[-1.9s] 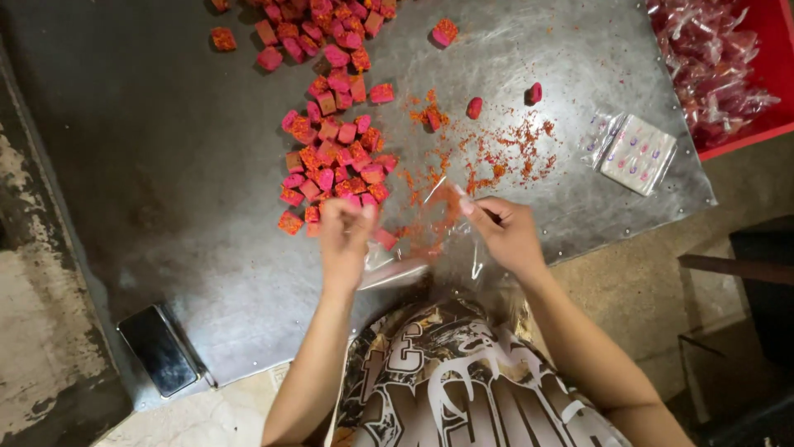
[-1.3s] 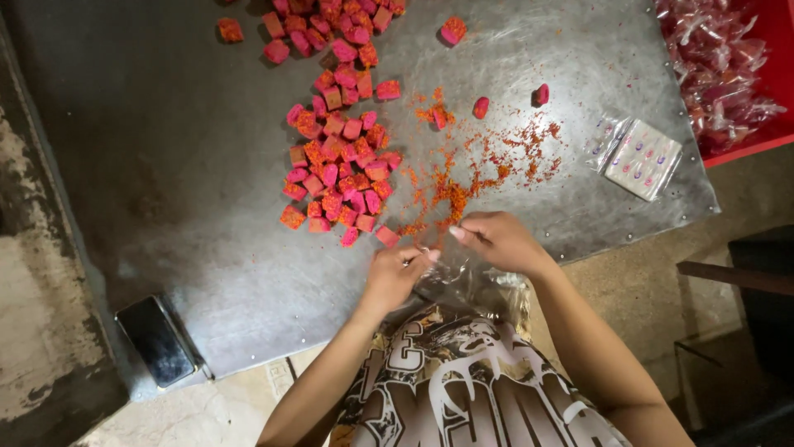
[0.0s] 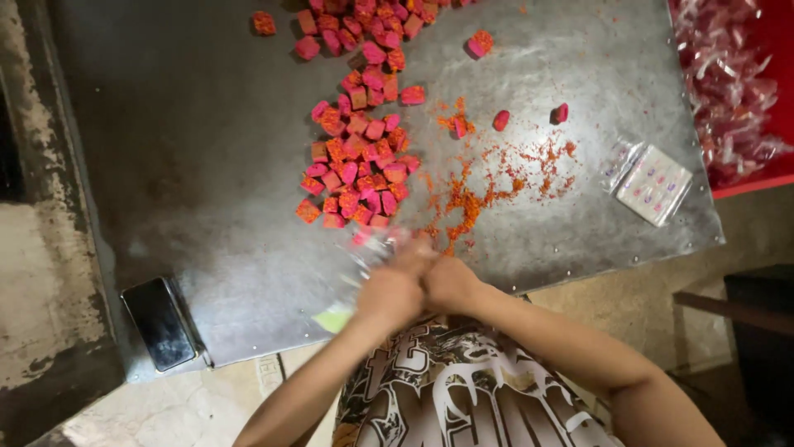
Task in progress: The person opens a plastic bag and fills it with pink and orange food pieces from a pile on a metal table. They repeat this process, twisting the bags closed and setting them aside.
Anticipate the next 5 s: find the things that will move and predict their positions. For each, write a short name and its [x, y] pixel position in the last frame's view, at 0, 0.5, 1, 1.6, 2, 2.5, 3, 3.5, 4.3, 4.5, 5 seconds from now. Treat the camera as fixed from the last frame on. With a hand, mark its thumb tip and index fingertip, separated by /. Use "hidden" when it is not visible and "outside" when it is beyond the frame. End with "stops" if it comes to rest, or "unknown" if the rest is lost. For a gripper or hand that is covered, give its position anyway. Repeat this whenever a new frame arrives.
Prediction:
clear plastic bag: [395, 248] [352, 244] [377, 255] [399, 243] [419, 232] [424, 235] [440, 264] [428, 230] [415, 270] [413, 270] [435, 265]
bunch of empty clear plastic bags: [345, 292] hidden hidden [322, 297] [341, 279] [334, 281] [379, 300] hidden hidden hidden hidden
handful of pink and orange food pieces: hidden [392, 179] [416, 202] [445, 213] [440, 240] [418, 232] [443, 276] [424, 215] [413, 277] [412, 275] [455, 268]
left hand: [410, 287]/[426, 253] [337, 260]/[335, 222] [360, 270]/[364, 233] [384, 249]/[400, 232] [413, 250]/[422, 201] [407, 239]/[416, 200] [418, 271]/[428, 239] [416, 260]/[419, 263] [412, 260]/[426, 248] [409, 252]/[419, 216] [447, 274]/[444, 258]
right hand: [413, 294]/[397, 263] [389, 170]/[381, 157] [417, 228]/[407, 196] [462, 183]/[435, 197] [450, 225]/[427, 225] [429, 253]/[432, 243] [443, 243]/[448, 235] [457, 248]/[449, 250] [417, 258]/[415, 256] [419, 238]/[416, 234] [437, 248]/[440, 248]

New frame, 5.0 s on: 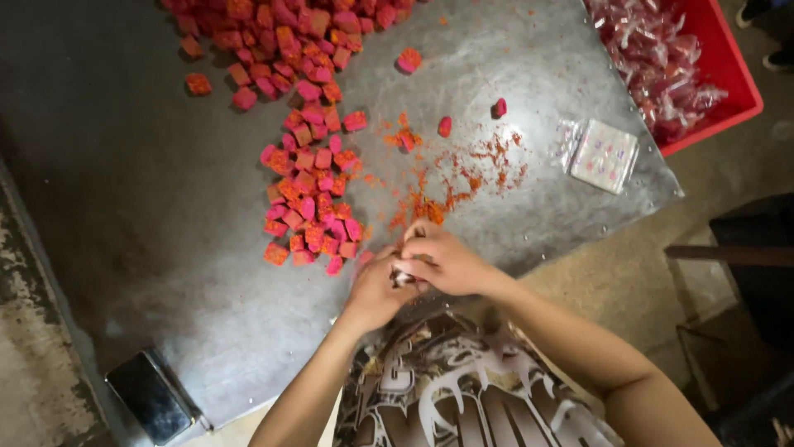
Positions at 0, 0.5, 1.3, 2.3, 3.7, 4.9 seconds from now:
clear plastic bag: [406, 278] [470, 259] hidden hidden hidden hidden
clear plastic bag: hidden hidden [412, 275] [421, 274] [397, 262] [293, 256]
bunch of empty clear plastic bags: hidden [383, 264] [420, 321] [382, 324] [384, 324] [299, 355]
handful of pink and orange food pieces: [430, 276] [467, 261] hidden hidden hidden hidden
left hand: [419, 284]/[413, 269] [454, 292]/[451, 280] [415, 253]/[402, 259] [407, 264]/[402, 269] [406, 271]/[402, 269] [269, 293]/[258, 253]
right hand: [403, 262]/[406, 261] [487, 232]/[471, 237] [425, 234]/[415, 247] [411, 244]/[423, 247] [411, 264]/[409, 250] [347, 256]/[335, 228]

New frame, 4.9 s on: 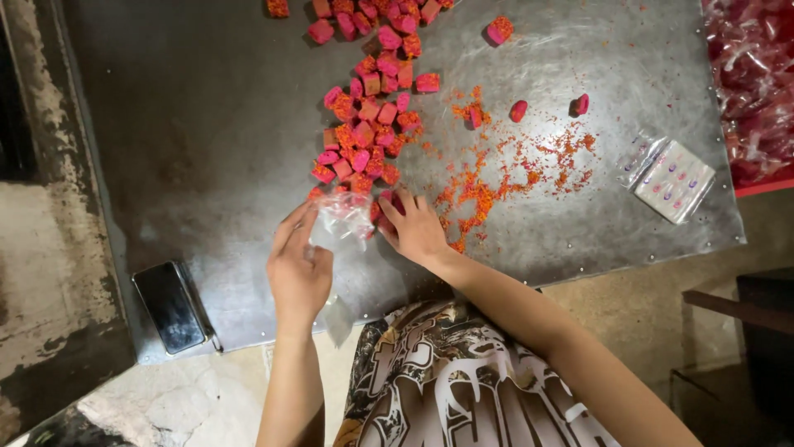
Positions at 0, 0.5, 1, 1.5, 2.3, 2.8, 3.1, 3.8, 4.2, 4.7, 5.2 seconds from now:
clear plastic bag: [346, 217] [390, 220] [427, 228] [446, 237] [456, 263] [457, 239] [444, 232] [436, 285] [455, 260] [479, 277] [479, 265]
bunch of empty clear plastic bags: [333, 317] [325, 273] [386, 297] [338, 257] [351, 291] [407, 294] [410, 296] [395, 312] [383, 263] [416, 217] [442, 301]
handful of pink and orange food pieces: [383, 207] [466, 238] [445, 231] [446, 242] [456, 278] [456, 240] [443, 233] [434, 290] [453, 284] [477, 276] [476, 273]
left hand: [315, 248]/[315, 207] [387, 237]/[398, 209] [433, 252]/[449, 204] [424, 248]/[432, 240] [432, 265]/[446, 233] [431, 247]/[436, 249] [420, 245]/[427, 249] [443, 265]/[458, 224] [441, 242]/[453, 233] [474, 256]/[480, 255] [479, 254]/[482, 236]
right hand: [385, 229]/[382, 198] [482, 214]/[449, 222] [459, 265]/[450, 243] [466, 247]/[461, 239] [466, 231]/[458, 220] [484, 244]/[472, 245] [478, 249]/[468, 252] [436, 250]/[431, 247] [459, 236]/[455, 233] [475, 244]/[465, 243] [494, 224]/[471, 227]

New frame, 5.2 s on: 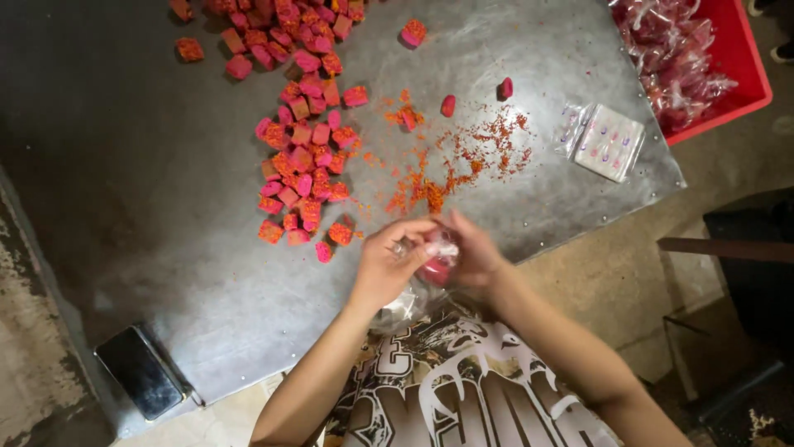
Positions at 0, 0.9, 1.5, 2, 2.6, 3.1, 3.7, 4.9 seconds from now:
clear plastic bag: hidden [411, 257] [446, 252] [452, 252] [440, 262] [443, 261] [415, 220] [299, 247]
bunch of empty clear plastic bags: [402, 302] [393, 279] [381, 290] [383, 310] [392, 313] [394, 304] [389, 314] [298, 334]
left hand: [432, 248]/[430, 229] [391, 235]/[373, 212] [359, 207]/[343, 226] [428, 239]/[421, 245] [424, 242]/[416, 247] [429, 252]/[424, 252] [418, 258]/[406, 256] [285, 268]/[279, 234]
right hand: [447, 214]/[427, 221] [408, 243]/[411, 240] [448, 200]/[444, 208] [429, 215]/[434, 212] [416, 226]/[416, 224] [408, 225]/[425, 226] [413, 245]/[412, 244] [347, 213]/[327, 187]

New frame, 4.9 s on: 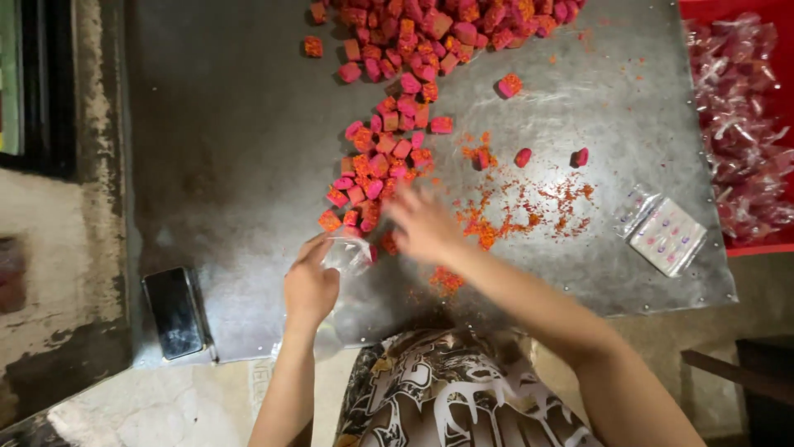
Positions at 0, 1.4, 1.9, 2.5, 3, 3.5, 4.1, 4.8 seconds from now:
clear plastic bag: [349, 255] [404, 264] [434, 253] [441, 256] [439, 258] [445, 264] [447, 262] [434, 295]
bunch of empty clear plastic bags: [325, 335] [323, 327] [355, 295] [409, 317] [362, 284] [351, 277] [410, 318] [369, 320]
handful of pink and orange food pieces: [387, 230] [447, 240] [461, 268] [449, 261] [439, 270] [446, 275] [446, 262] [434, 299]
left hand: [330, 270]/[335, 237] [385, 278]/[397, 247] [429, 283]/[449, 234] [433, 276]/[443, 230] [411, 262]/[407, 242] [431, 266]/[426, 257] [421, 258]/[428, 262] [433, 281]/[443, 240]
right hand: [397, 236]/[386, 208] [452, 214]/[436, 222] [473, 237]/[445, 253] [466, 253]/[450, 245] [440, 274]/[454, 272] [456, 244]/[458, 238] [473, 263]/[463, 254] [441, 266]/[441, 265]

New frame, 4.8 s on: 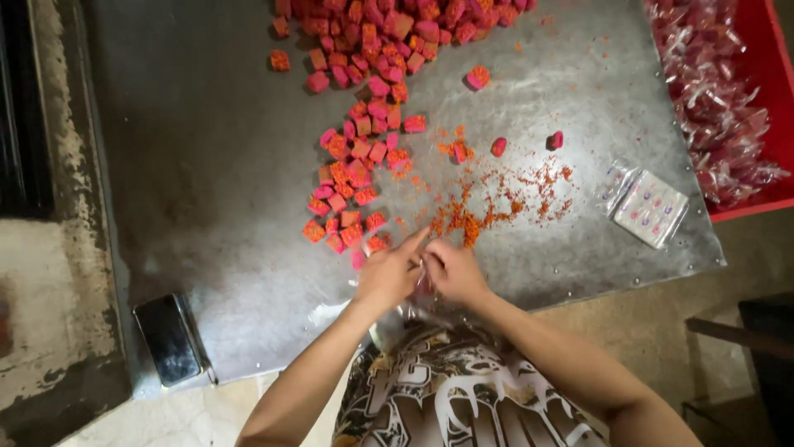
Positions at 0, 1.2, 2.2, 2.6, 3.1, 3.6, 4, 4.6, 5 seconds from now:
clear plastic bag: hidden hidden [439, 271] [431, 275] [461, 253] [460, 263] [448, 269] [446, 263] [440, 237]
bunch of empty clear plastic bags: [360, 320] [426, 291] [425, 313] [436, 320] [388, 312] [403, 305] [406, 302] [415, 321] [361, 309]
left hand: [419, 274]/[425, 232] [399, 229]/[383, 202] [441, 247]/[431, 224] [403, 215]/[423, 232] [417, 229]/[417, 220] [437, 245]/[434, 243] [436, 246]/[431, 251] [439, 259]/[439, 258] [440, 279]/[421, 273]
right hand: [427, 259]/[428, 257] [538, 215]/[540, 186] [459, 230]/[457, 240] [439, 236]/[436, 247] [484, 213]/[492, 236] [476, 214]/[476, 225] [460, 226]/[463, 230] [461, 215]/[465, 221] [442, 263]/[442, 263]

